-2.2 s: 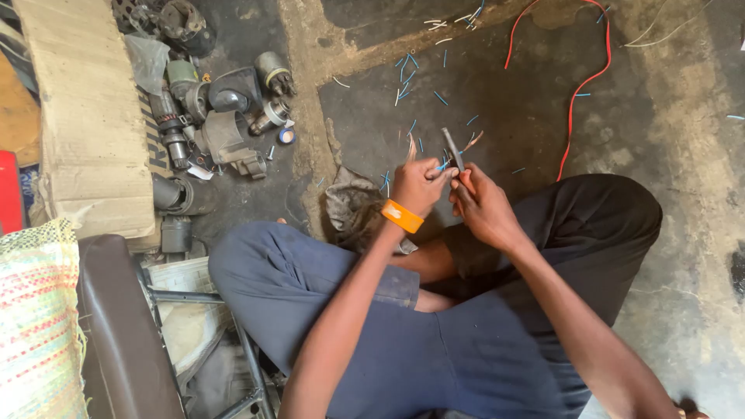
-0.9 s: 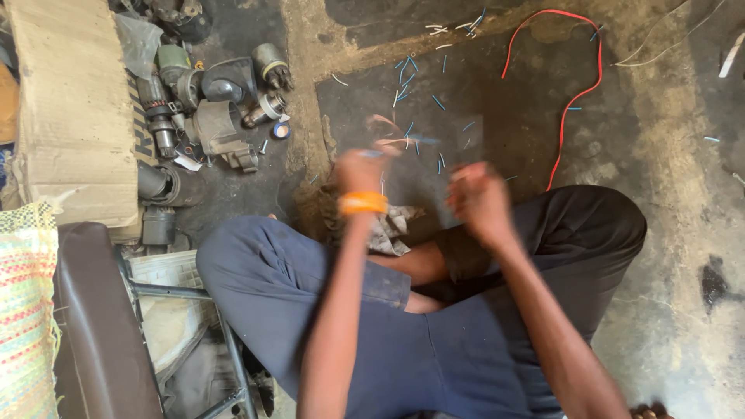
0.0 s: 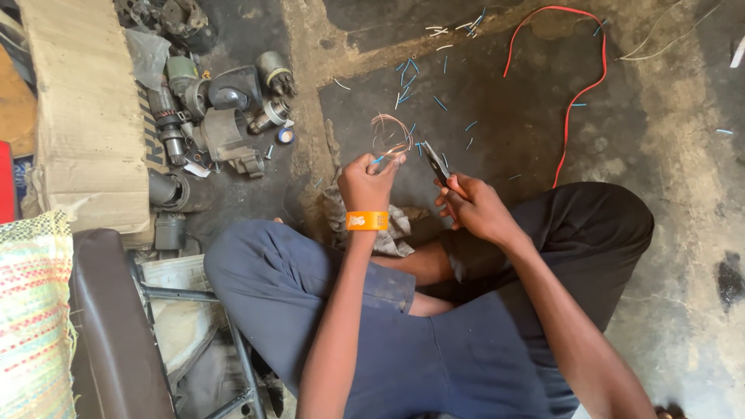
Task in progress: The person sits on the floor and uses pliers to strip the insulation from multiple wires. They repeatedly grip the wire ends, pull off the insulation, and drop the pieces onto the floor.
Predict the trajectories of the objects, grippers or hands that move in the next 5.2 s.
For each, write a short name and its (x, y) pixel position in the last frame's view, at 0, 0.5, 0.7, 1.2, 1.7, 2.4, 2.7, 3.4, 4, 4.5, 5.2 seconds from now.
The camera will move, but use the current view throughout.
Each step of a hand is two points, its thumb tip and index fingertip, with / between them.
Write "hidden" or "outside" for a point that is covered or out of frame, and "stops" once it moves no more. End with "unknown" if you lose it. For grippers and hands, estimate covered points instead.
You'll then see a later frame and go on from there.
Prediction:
red-handled needle-nose pliers: (442, 175) (444, 172) (447, 168) (506, 138) (445, 179) (442, 174) (438, 176) (429, 186) (444, 165) (467, 157) (508, 139)
blue insulated copper wire: (378, 161) (380, 161) (394, 169) (407, 212) (371, 206) (405, 213) (416, 220) (419, 228) (417, 221) (396, 179) (440, 170)
left hand: (401, 156)/(368, 180) (403, 157)/(371, 183) (417, 165)/(389, 189) (429, 207)/(405, 223) (390, 198)/(366, 223) (428, 209)/(401, 233) (443, 216)/(411, 238) (448, 227)/(420, 252) (428, 224)/(421, 245) (393, 177)/(407, 168) (391, 170)/(401, 173)
right hand: (444, 188)/(437, 187) (446, 181)/(438, 192) (446, 177)/(437, 186) (499, 142)/(488, 151) (449, 190)/(446, 192) (437, 186)/(447, 195) (434, 187)/(446, 192) (427, 198)/(438, 203) (446, 174)/(446, 184) (461, 171)/(452, 171) (476, 162)/(488, 150)

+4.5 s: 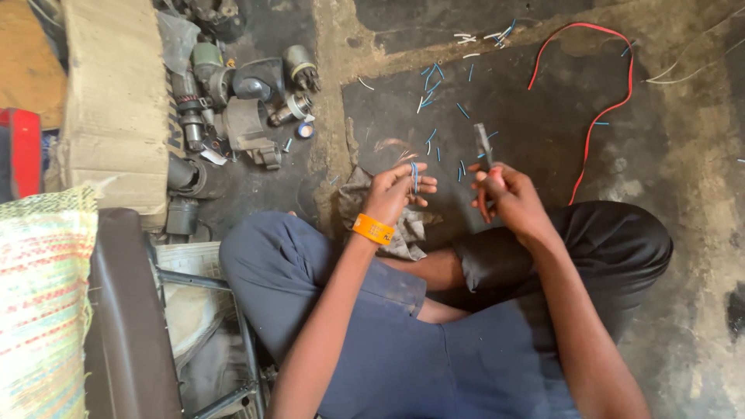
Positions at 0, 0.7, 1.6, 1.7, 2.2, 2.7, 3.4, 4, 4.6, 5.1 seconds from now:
red-handled needle-nose pliers: (489, 161) (531, 146) (599, 149) (600, 146) (592, 148) (571, 143) (506, 162) (464, 181) (462, 175) (458, 174)
blue insulated copper wire: (414, 176) (461, 171) (489, 170) (487, 171) (481, 169) (499, 154) (468, 191) (416, 146) (448, 162) (454, 170)
left hand: (412, 174)/(426, 166) (412, 167)/(421, 171) (290, 220)/(294, 215) (277, 229)/(283, 225) (234, 221)/(241, 220) (279, 249)/(224, 229) (468, 206)/(468, 189) (409, 154)/(416, 154) (442, 162)/(451, 172) (448, 170)/(455, 180)
right hand: (482, 173)/(472, 173) (497, 166)/(511, 155) (560, 149)/(581, 142) (562, 148)/(583, 142) (553, 151)/(573, 144) (532, 155)/(549, 145) (478, 184)/(487, 169) (468, 204)/(450, 189) (456, 196)/(450, 173) (457, 195)/(459, 171)

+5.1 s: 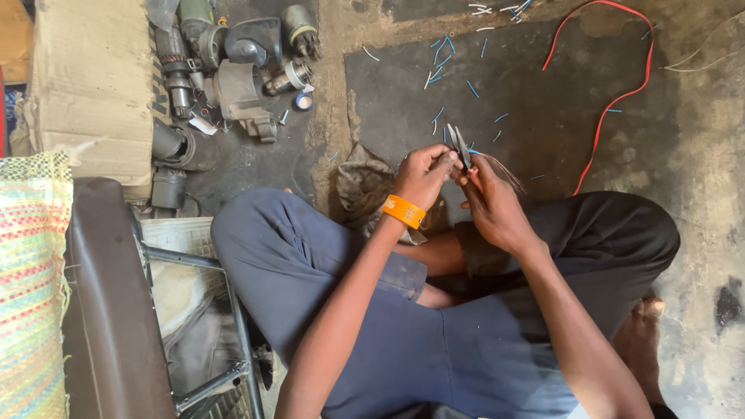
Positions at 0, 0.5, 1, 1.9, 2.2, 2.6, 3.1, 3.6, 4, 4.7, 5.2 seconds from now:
red-handled needle-nose pliers: (466, 159) (468, 158) (480, 154) (472, 161) (467, 161) (466, 161) (469, 159) (491, 151) (447, 172) (476, 162) (475, 159)
blue insulated copper wire: (461, 155) (457, 154) (463, 157) (461, 158) (458, 158) (456, 153) (459, 153) (467, 155) (436, 135) (466, 158) (465, 154)
left hand: (454, 155)/(460, 166) (451, 154)/(451, 157) (499, 286)/(503, 284) (458, 161)/(461, 164) (456, 161)/(456, 163) (455, 161)/(454, 159) (459, 158)/(461, 159) (461, 168)/(459, 178) (441, 130)/(455, 122) (464, 160)/(461, 157) (473, 165)/(453, 167)
right hand: (463, 181)/(466, 157) (461, 178)/(463, 173) (472, 171)/(472, 165) (466, 179)/(464, 164) (463, 181)/(461, 161) (462, 180)/(460, 163) (464, 179)/(460, 168) (479, 166)/(479, 170) (442, 185)/(439, 182) (468, 180)/(465, 177) (470, 176)/(463, 170)

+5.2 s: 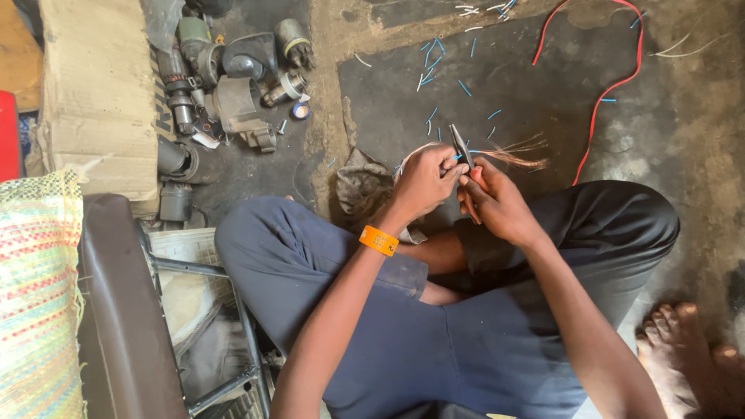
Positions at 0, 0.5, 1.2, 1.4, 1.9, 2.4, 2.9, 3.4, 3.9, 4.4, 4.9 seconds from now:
red-handled needle-nose pliers: (466, 159) (479, 150) (537, 135) (527, 143) (499, 164) (482, 161) (455, 171) (458, 162) (473, 169) (473, 169) (477, 163)
blue insulated copper wire: (456, 156) (465, 144) (492, 130) (491, 142) (484, 163) (464, 155) (436, 145) (444, 142) (459, 158) (458, 165) (453, 169)
left hand: (465, 166)/(445, 169) (455, 152)/(445, 148) (234, 205)/(223, 188) (288, 208)/(299, 200) (485, 180)/(480, 163) (449, 165)/(468, 166) (433, 152)/(435, 131) (448, 160)/(444, 140) (459, 168)/(458, 165) (468, 171)/(453, 174) (469, 166)/(439, 184)
right hand: (462, 177)/(455, 172) (469, 167)/(465, 162) (523, 151)/(519, 143) (526, 160)/(526, 147) (498, 182)/(501, 166) (480, 186)/(478, 175) (446, 182)/(448, 190) (458, 179)/(459, 165) (468, 184)/(471, 183) (465, 186)/(464, 187) (470, 179)/(467, 184)

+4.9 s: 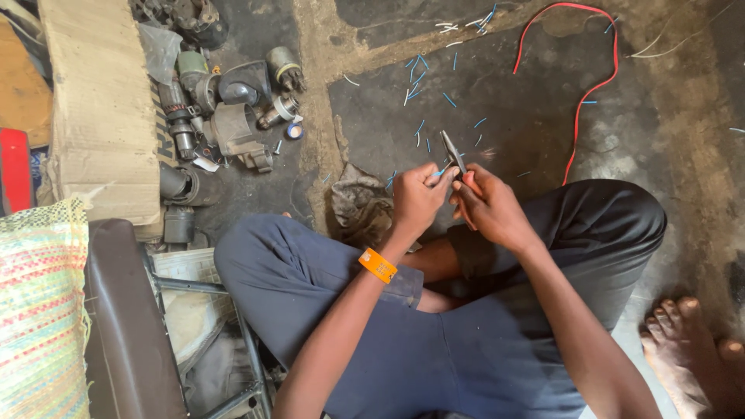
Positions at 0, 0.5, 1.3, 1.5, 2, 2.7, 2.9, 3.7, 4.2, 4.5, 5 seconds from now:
red-handled needle-nose pliers: (461, 165) (468, 154) (518, 136) (474, 167) (452, 189) (449, 178) (455, 172) (464, 166) (512, 129) (467, 151) (445, 174)
blue insulated copper wire: (439, 172) (424, 174) (404, 224) (389, 182) (359, 156) (386, 166) (395, 171) (441, 199) (444, 241) (410, 183) (398, 159)
left hand: (455, 169)/(427, 188) (444, 172)/(411, 192) (423, 223)/(401, 246) (409, 177)/(387, 200) (378, 149)/(358, 173) (404, 157)/(382, 180) (415, 162)/(393, 186) (446, 194)/(439, 210) (447, 232)/(445, 245) (407, 184)/(412, 199) (397, 161)/(406, 161)
right hand: (455, 181)/(454, 186) (459, 170)/(463, 148) (521, 142)/(510, 140) (474, 175)/(467, 179) (461, 193)/(442, 193) (454, 183)/(439, 187) (461, 179)/(448, 186) (463, 172)/(459, 175) (508, 139)/(501, 147) (462, 168)/(464, 170) (455, 187)/(446, 168)

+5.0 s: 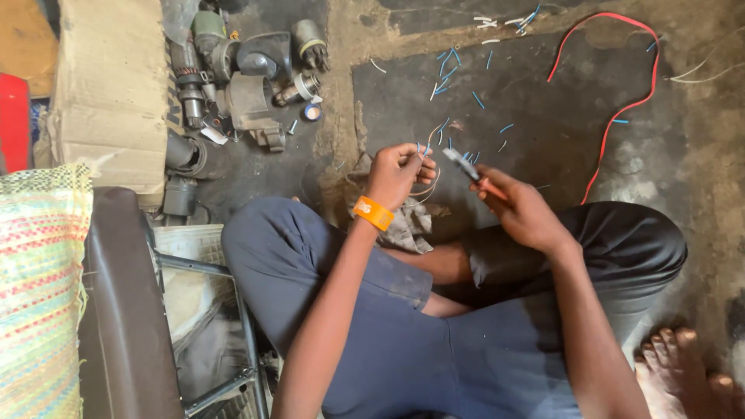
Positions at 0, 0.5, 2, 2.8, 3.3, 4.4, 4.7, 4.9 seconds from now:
red-handled needle-nose pliers: (473, 175) (475, 169) (464, 178) (462, 178) (462, 176) (530, 151) (523, 157) (500, 162)
blue insulated copper wire: (423, 152) (423, 144) (422, 147) (402, 137) (428, 145) (486, 112) (485, 121) (452, 152)
left hand: (421, 154)/(430, 155) (423, 152)/(429, 142) (427, 156)/(432, 144) (415, 141)/(413, 140) (430, 154)/(435, 141) (187, 273)/(194, 261) (316, 285)/(325, 269) (386, 184)/(389, 160)
right hand: (482, 189)/(474, 169) (482, 189)/(479, 174) (468, 193)/(466, 170) (467, 193)/(456, 180) (469, 192)/(467, 175) (518, 168)/(519, 150) (516, 171)/(514, 163) (502, 179)/(509, 154)

